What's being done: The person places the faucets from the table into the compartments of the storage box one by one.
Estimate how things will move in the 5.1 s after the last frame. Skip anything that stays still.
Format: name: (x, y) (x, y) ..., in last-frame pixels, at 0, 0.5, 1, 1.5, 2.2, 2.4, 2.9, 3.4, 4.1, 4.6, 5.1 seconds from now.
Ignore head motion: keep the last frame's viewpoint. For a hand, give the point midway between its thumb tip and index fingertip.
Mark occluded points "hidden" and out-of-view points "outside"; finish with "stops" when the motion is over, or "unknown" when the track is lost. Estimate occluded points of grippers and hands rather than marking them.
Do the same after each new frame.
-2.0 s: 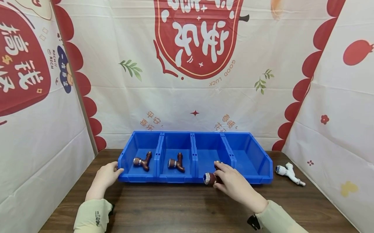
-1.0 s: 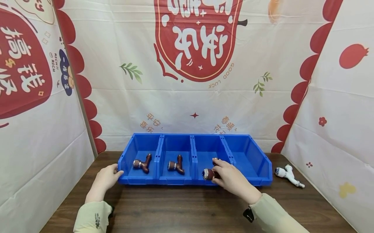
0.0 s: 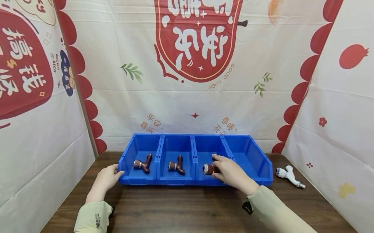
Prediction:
brown faucet with silver nozzle: (212, 170) (212, 167) (211, 165) (210, 161) (210, 158) stops
right hand: (218, 171) (217, 169) (217, 167) (216, 164) (215, 160) stops

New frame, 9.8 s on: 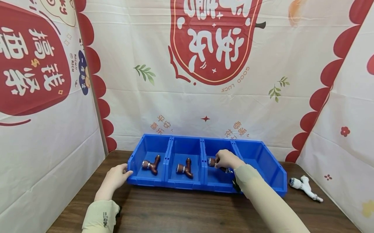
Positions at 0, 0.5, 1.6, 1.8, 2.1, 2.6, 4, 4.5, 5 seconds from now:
brown faucet with silver nozzle: (215, 162) (216, 164) (216, 166) (216, 167) (216, 167) (216, 168) (216, 171) stops

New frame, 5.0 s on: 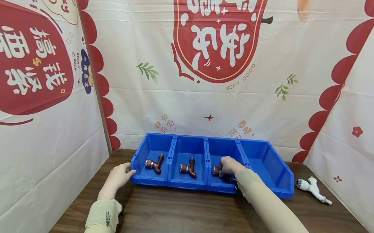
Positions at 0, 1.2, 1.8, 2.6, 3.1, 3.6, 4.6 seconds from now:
right hand: (226, 173) (225, 169) (223, 158) (228, 157) (227, 155) (238, 156) (267, 155)

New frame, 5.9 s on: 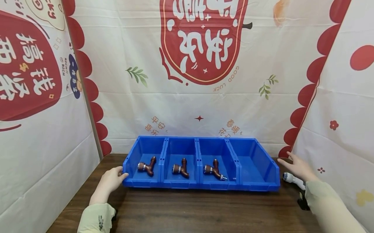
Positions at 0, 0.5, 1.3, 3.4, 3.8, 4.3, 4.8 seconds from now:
white faucet: (296, 181) (293, 179) (292, 176) (291, 174) (292, 172) (295, 172) (296, 172)
right hand: (290, 157) (296, 167) (295, 173) (293, 177) (295, 176) stops

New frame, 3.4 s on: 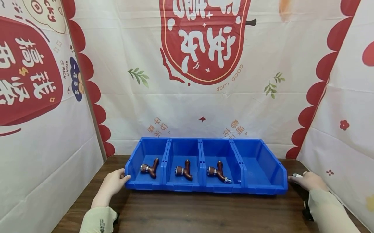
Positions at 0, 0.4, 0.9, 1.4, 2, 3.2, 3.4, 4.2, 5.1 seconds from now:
white faucet: (299, 177) (300, 175) (303, 175) (305, 175) (308, 174) (311, 171) (311, 170) (309, 167) (305, 162)
right hand: (301, 180) (303, 179) (305, 180) (306, 179) (309, 178) (313, 176) (314, 175) (311, 173) (306, 167)

